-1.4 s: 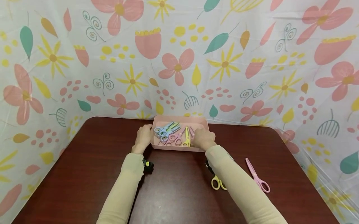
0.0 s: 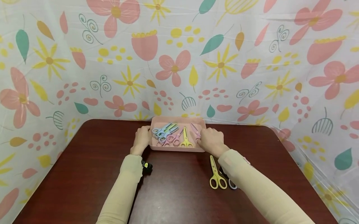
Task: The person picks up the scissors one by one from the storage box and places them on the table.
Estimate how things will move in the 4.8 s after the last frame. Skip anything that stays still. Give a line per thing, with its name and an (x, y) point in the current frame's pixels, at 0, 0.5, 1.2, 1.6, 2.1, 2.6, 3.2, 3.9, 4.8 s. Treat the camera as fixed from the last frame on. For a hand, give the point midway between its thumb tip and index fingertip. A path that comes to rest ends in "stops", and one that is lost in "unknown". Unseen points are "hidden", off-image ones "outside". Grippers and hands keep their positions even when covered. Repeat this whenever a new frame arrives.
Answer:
pink scissors: (197, 133) (199, 137) (200, 158) (195, 169) (196, 173) stops
right hand: (208, 141) (209, 146) (212, 168) (207, 178) (206, 182) (205, 181) (204, 183) (203, 180) (209, 146)

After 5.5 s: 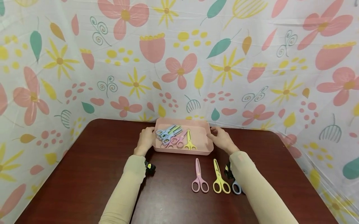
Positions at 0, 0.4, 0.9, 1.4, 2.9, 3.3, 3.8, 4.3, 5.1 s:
light blue scissors: (165, 131) (165, 131) (165, 131) (165, 131) (169, 131) (169, 131) (168, 133) (168, 141) (179, 166)
left hand: (162, 129) (163, 129) (162, 128) (162, 129) (170, 134) (171, 135) (170, 138) (172, 148) (182, 175)

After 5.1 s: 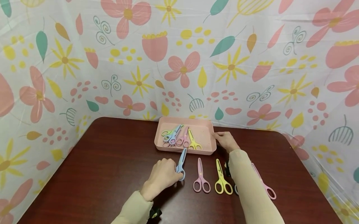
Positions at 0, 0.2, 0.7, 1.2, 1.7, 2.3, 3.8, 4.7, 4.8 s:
light blue scissors: (181, 166) (181, 168) (182, 174) (185, 176) stops
left hand: (184, 175) (185, 178) (186, 184) (188, 185) (189, 184) (191, 184) (184, 152) (187, 142) (187, 142)

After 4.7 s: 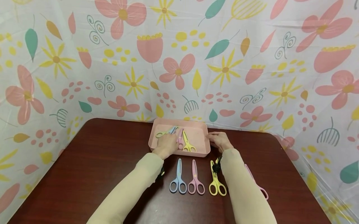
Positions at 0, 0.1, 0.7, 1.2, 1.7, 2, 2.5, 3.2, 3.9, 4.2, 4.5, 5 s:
pink scissors: (179, 140) (179, 140) (180, 139) (179, 139) (177, 139) (176, 138) (176, 136) (175, 135) (171, 139) (169, 142) (167, 147) (164, 157)
left hand: (182, 143) (182, 143) (183, 146) (182, 143) (180, 142) (179, 142) (178, 141) (178, 141) (173, 149) (171, 152) (169, 157) (166, 167)

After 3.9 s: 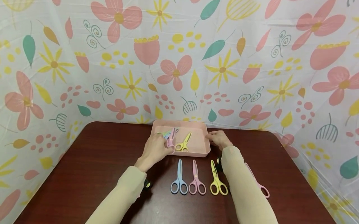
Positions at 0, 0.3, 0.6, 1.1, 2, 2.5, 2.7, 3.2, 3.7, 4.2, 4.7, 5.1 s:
pink scissors: (171, 141) (168, 144) (166, 149) (163, 158) (163, 173) (163, 175) (163, 176) stops
left hand: (173, 150) (171, 153) (169, 158) (166, 168) (167, 183) (166, 186) stops

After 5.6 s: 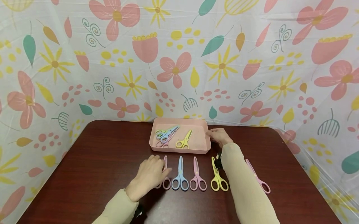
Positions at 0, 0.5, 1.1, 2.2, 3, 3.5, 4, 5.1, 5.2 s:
yellow scissors: (185, 140) (185, 140) (186, 140) (186, 139) (184, 139) (183, 137) (175, 136) (153, 148) (151, 151)
left hand: (172, 171) (181, 153) (187, 144) (187, 145) (185, 144) (183, 143) (174, 142) (154, 158) (153, 161)

